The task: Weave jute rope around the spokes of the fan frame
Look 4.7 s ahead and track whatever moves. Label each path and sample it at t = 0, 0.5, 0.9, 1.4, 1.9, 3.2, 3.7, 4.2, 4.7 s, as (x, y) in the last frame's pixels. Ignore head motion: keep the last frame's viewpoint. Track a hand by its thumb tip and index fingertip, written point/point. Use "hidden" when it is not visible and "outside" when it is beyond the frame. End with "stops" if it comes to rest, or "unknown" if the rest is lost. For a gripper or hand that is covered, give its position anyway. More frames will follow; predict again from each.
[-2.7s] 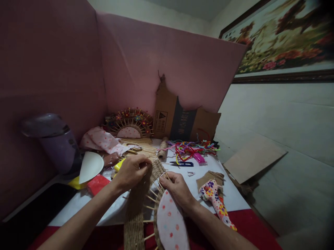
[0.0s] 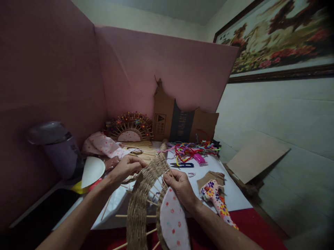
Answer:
woven fan frame with pink dotted center: (156, 206) (156, 205) (156, 205) (158, 204) (159, 204) (160, 198) (161, 198) (161, 196) (164, 191)
spool of jute rope: (163, 149) (163, 149) (163, 149) (163, 149) (163, 149) (163, 149) (163, 149) (163, 149) (167, 157)
strand of jute rope: (147, 165) (146, 166) (146, 166) (145, 166) (145, 166) (147, 162) (146, 165) (147, 164) (150, 153)
left hand: (143, 165)/(147, 168) (144, 167)/(146, 170) (142, 168)/(146, 170) (143, 167)/(141, 170) (144, 168)/(146, 170) (146, 163)/(145, 165) (146, 164)/(142, 168) (144, 166)/(147, 167) (149, 154)/(150, 156)
right hand: (164, 173)/(167, 183) (164, 173)/(166, 183) (165, 172)/(169, 182) (166, 172)/(171, 181) (168, 170)/(173, 179) (173, 165)/(176, 173) (173, 166)/(176, 175) (175, 164)/(178, 173) (178, 154)/(180, 162)

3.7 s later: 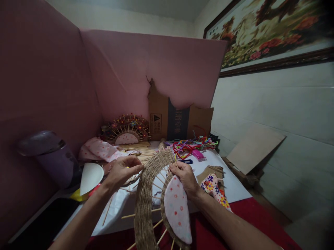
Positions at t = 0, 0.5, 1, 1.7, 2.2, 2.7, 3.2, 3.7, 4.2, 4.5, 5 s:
woven fan frame with pink dotted center: (161, 198) (160, 196) (163, 191) (186, 50) (181, 186) (171, 195) (170, 196) (171, 198) (172, 196) stops
spool of jute rope: (162, 146) (162, 146) (164, 153) (169, 170) hidden hidden hidden hidden (154, 166) stops
strand of jute rope: (144, 166) (144, 165) (146, 154) outside (156, 145) (150, 163) (149, 171) (150, 170) (151, 171) (151, 173) (151, 174)
left hand: (144, 166)/(140, 170) (141, 167)/(144, 168) (144, 155)/(147, 157) unknown
right hand: (170, 164)/(174, 173) (172, 162)/(176, 171) (174, 153)/(177, 160) outside (194, 140)/(191, 146) (183, 159)/(184, 167) (183, 162)/(184, 170) (182, 163)/(182, 168) (183, 162)/(183, 167) (184, 161)/(183, 165) (187, 159)/(188, 164)

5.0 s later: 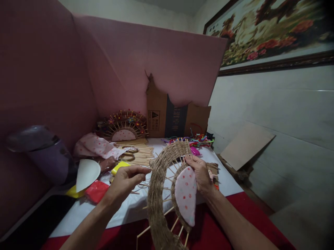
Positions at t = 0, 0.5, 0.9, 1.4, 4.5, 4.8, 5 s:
woven fan frame with pink dotted center: (171, 190) (171, 190) (172, 189) (174, 186) hidden hidden (182, 160)
strand of jute rope: (150, 171) (149, 174) (150, 174) (149, 174) (153, 180) (153, 178) (152, 176)
left hand: (147, 175)/(150, 171) (149, 174)/(149, 178) (147, 179)/(151, 179) (147, 177)/(150, 177) (152, 182)/(152, 184) (149, 180)/(153, 180) (148, 181)/(153, 180)
right hand: (186, 156)/(186, 161) (186, 156)/(187, 162) (189, 155)/(188, 158) (191, 154)/(191, 154) unknown

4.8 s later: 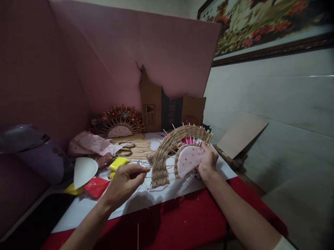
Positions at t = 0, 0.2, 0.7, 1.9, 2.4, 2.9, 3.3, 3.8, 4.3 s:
woven fan frame with pink dotted center: hidden (178, 152) (178, 151) (180, 148) (179, 146) (178, 143) (176, 140) (180, 141) (181, 141)
strand of jute rope: (149, 170) (148, 169) (150, 171) (151, 169) (151, 170) (149, 165) (138, 162) (138, 162) (142, 163)
left hand: (146, 173)/(150, 173) (145, 173)/(149, 172) (146, 175)/(151, 173) (147, 173)/(151, 170) (150, 173)/(152, 169) (150, 166)/(150, 167) (139, 160)/(134, 168) (139, 161)/(136, 173) (141, 162)/(141, 170)

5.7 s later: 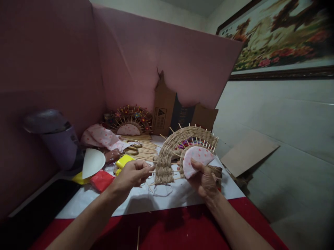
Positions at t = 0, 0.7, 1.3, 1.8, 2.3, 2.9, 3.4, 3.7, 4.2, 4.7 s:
woven fan frame with pink dotted center: (184, 153) (185, 152) (183, 153) (181, 160) (180, 162) (180, 166) (182, 173) (179, 170) (176, 165) (176, 175)
strand of jute rope: (154, 167) (153, 167) (153, 171) (155, 174) (157, 171) (154, 171) (153, 175) (153, 166) (153, 174) (152, 173)
left hand: (155, 165)/(146, 175) (154, 169)/(153, 172) (154, 169)/(151, 172) (155, 172)/(149, 176) (155, 173)/(157, 174) (154, 170)/(148, 174) (154, 175)/(148, 182) (153, 166)/(144, 174) (155, 172)/(149, 177) (153, 173)/(149, 175)
right hand: (191, 160)/(194, 155) (190, 159)/(192, 157) (188, 161)/(189, 159) (188, 164)/(189, 160) (190, 164)/(188, 159) (191, 167)/(188, 163) (195, 172)/(188, 172) (191, 171)/(186, 171) (186, 171)/(184, 171) (188, 175)/(184, 173)

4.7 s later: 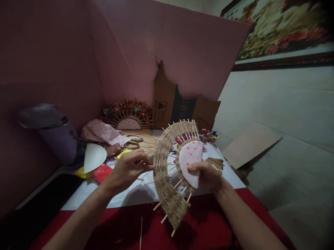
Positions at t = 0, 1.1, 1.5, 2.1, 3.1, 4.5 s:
woven fan frame with pink dotted center: (177, 168) (197, 118) outside (265, 57) (186, 153) (175, 162)
spool of jute rope: (150, 161) (152, 149) (147, 144) (145, 161) (145, 155) (145, 155)
strand of jute rope: (152, 166) (163, 119) (174, 35) (172, 122) (147, 127) (145, 147)
left hand: (153, 167)/(149, 169) (164, 123)/(164, 125) (169, 49)/(169, 55) (164, 139)/(168, 140) (138, 149)/(147, 143) (144, 146)/(141, 157)
right hand: (188, 168)/(185, 166) (212, 124)/(204, 119) outside (298, 67)/(289, 49) (197, 148)/(186, 150) (186, 162)/(177, 164)

